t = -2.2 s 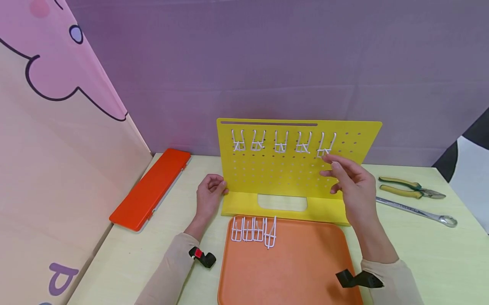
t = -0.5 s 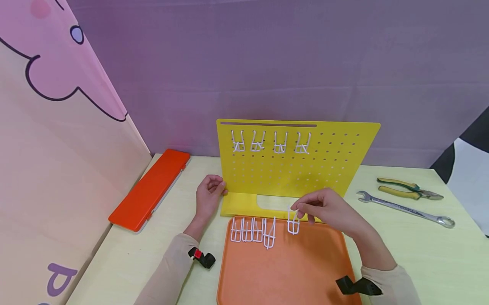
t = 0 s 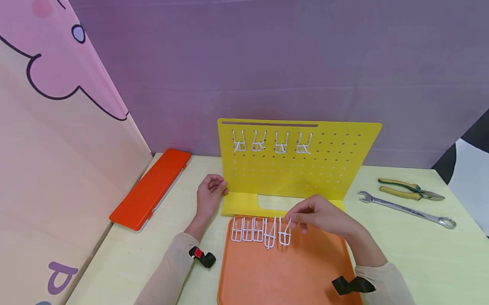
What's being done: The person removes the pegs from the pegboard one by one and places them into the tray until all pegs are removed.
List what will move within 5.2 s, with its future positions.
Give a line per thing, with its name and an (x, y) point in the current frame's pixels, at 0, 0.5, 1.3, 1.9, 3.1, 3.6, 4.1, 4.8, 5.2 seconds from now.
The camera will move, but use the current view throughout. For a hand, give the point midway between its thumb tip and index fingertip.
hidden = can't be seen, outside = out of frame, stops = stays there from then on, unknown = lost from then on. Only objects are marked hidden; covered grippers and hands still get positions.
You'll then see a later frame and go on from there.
white wire peg hook: (304, 146) (304, 146) (304, 146) (304, 146) (304, 145) (305, 145) (307, 159) (307, 187) (304, 213)
right hand: (296, 217) (293, 220) (291, 224) (302, 194) (312, 151) (314, 154) (316, 167) (316, 193) (316, 204)

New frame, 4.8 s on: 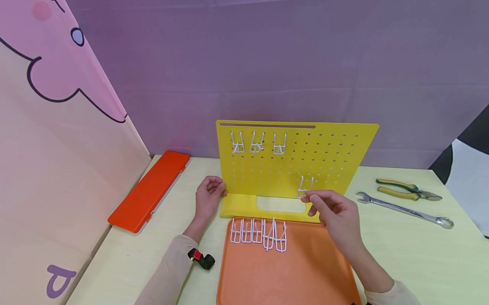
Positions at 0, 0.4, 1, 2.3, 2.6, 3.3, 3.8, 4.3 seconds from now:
white wire peg hook: (306, 188) (303, 214) (296, 236) (292, 237) stops
right hand: (315, 194) (315, 204) (304, 220) (300, 220) (302, 216) (297, 183) (294, 159) (288, 153)

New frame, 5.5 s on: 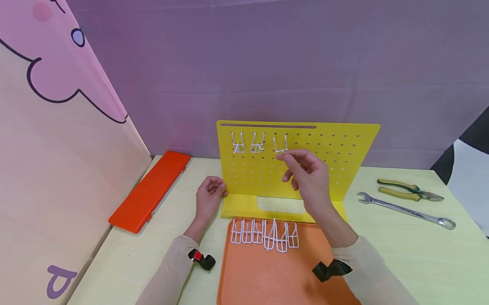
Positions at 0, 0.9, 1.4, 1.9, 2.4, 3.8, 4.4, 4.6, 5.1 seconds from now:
white wire peg hook: (281, 148) (301, 178) (317, 202) (317, 221) (309, 234) (304, 240) stops
right hand: (291, 156) (314, 181) (329, 199) (327, 211) (320, 220) (314, 225) (320, 211) (317, 204) (298, 185)

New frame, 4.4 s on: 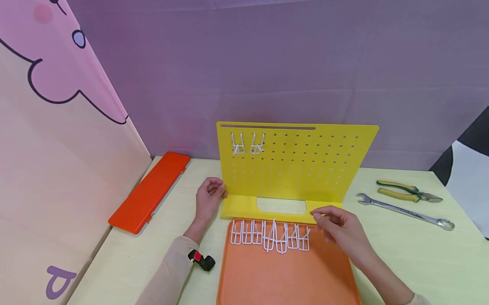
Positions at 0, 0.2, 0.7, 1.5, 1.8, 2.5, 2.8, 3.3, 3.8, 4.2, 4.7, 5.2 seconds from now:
white wire peg hook: (258, 146) (258, 146) (258, 146) (258, 146) (258, 145) (258, 145) (260, 146) (272, 153) (289, 160) (298, 169) (307, 186) (317, 206)
right hand: (319, 212) (316, 204) (297, 185) (276, 152) (269, 148) (265, 150) (269, 151) (282, 155) (297, 161) (308, 169) (318, 185) (327, 200)

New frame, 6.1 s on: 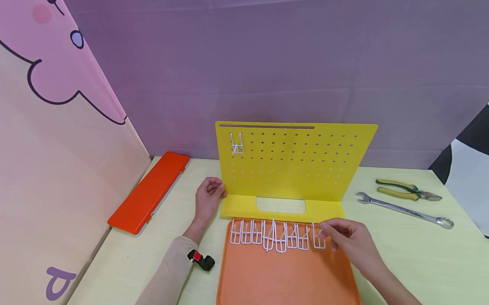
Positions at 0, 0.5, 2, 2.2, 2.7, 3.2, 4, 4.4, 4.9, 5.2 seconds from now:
right hand: (326, 223) (322, 225) (325, 214) (323, 209) (299, 200) (271, 184) (245, 157) (240, 156) (244, 157) (247, 157)

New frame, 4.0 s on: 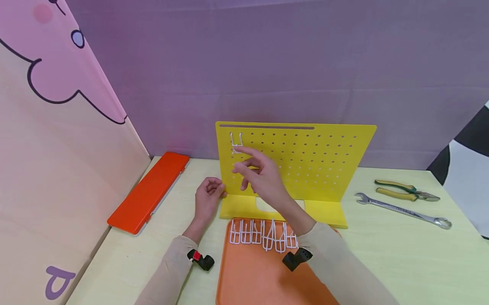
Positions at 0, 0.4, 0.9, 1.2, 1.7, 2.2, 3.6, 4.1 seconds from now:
white wire peg hook: (236, 144) (236, 144) (236, 146) (238, 151) (259, 158) (278, 174) (326, 221) (330, 238)
right hand: (245, 157) (239, 156) (244, 157) (247, 157) (268, 162) (292, 171) (334, 209) (337, 221)

